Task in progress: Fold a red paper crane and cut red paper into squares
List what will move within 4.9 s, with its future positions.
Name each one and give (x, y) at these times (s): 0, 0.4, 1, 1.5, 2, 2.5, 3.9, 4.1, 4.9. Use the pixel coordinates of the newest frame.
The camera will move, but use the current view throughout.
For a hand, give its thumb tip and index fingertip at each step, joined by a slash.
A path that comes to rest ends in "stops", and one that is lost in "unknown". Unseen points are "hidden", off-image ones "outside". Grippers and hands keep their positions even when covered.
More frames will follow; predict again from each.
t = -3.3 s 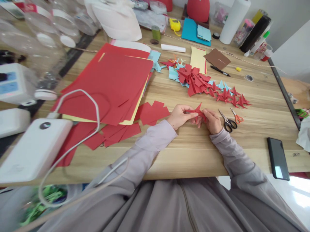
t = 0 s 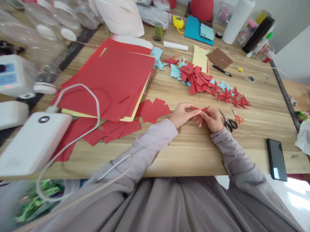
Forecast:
left hand: (201, 112)/(199, 112) (201, 110)/(198, 112) (199, 110)/(197, 108) (198, 109)/(198, 108) (196, 110)/(197, 108) (201, 109)/(197, 111) (201, 110)/(198, 111) (200, 108)/(197, 111) (198, 103)/(196, 110)

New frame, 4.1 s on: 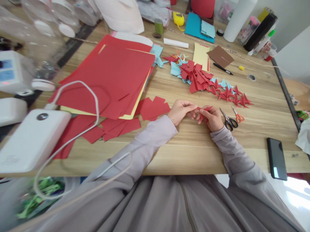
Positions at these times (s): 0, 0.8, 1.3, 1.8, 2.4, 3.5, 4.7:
left hand: (200, 106)/(197, 109) (198, 101)/(196, 108) (202, 110)/(197, 112) (197, 103)/(197, 109) (202, 111)/(196, 113) (201, 107)/(195, 110) (203, 113)/(199, 115)
right hand: (199, 110)/(199, 112) (200, 109)/(199, 111) (198, 111)/(198, 114) (200, 110)/(200, 112) (198, 112)/(199, 115) (202, 109)/(198, 115) (198, 113)/(204, 120)

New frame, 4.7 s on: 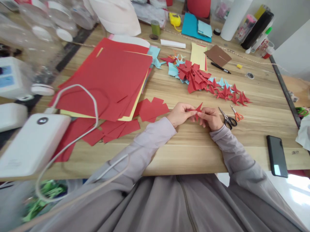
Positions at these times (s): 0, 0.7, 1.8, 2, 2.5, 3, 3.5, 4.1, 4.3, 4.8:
red origami paper crane: (199, 110) (196, 110) (196, 109) (198, 109) (200, 113) (201, 112) (202, 110) (204, 109) (205, 107) (201, 110)
left hand: (201, 113)/(198, 115) (201, 113)/(198, 114) (202, 113)/(197, 115) (202, 113)/(199, 115) (202, 114)/(198, 116) (203, 116)/(199, 118) (203, 114)/(198, 115) (195, 103)/(196, 109) (189, 97)/(190, 99) (203, 113)/(200, 110)
right hand: (197, 113)/(202, 119) (198, 110)/(201, 118) (198, 109)/(199, 116) (198, 108)/(201, 117) (205, 105)/(199, 118) (199, 112)/(202, 121) (199, 111)/(203, 119) (202, 108)/(205, 117) (203, 105)/(206, 116) (209, 107)/(198, 116)

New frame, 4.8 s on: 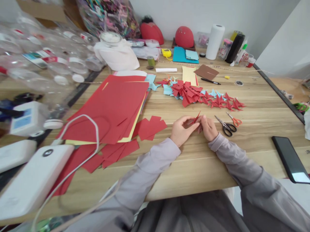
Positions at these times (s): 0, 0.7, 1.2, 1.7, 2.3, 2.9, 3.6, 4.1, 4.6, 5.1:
left hand: (199, 122)/(196, 120) (195, 121)/(193, 118) (195, 122)/(193, 119) (195, 123)/(193, 121) (194, 121)/(193, 119) (194, 121)/(194, 120) (195, 125)/(195, 122) (195, 125)/(193, 123) (193, 123)/(192, 114) (194, 124)/(194, 117)
right hand: (203, 115)/(196, 127) (193, 121)/(195, 121) (193, 123)/(196, 120) (193, 123)/(196, 123) (195, 122)/(197, 122) (196, 124)/(196, 128) (194, 125)/(195, 123) (193, 127)/(193, 123) (193, 125)/(191, 122) (193, 124)/(193, 124)

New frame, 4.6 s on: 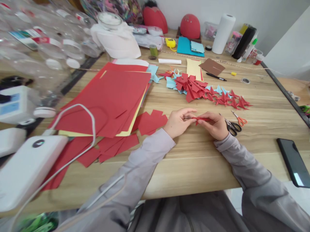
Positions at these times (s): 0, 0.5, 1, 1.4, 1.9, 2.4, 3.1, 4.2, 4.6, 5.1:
left hand: (198, 120)/(197, 111) (199, 122)/(199, 114) (202, 125)/(199, 112) (202, 125)/(200, 112) (202, 124)/(200, 113) (202, 122)/(198, 119) (200, 116)/(199, 119) (201, 120)/(200, 120) stops

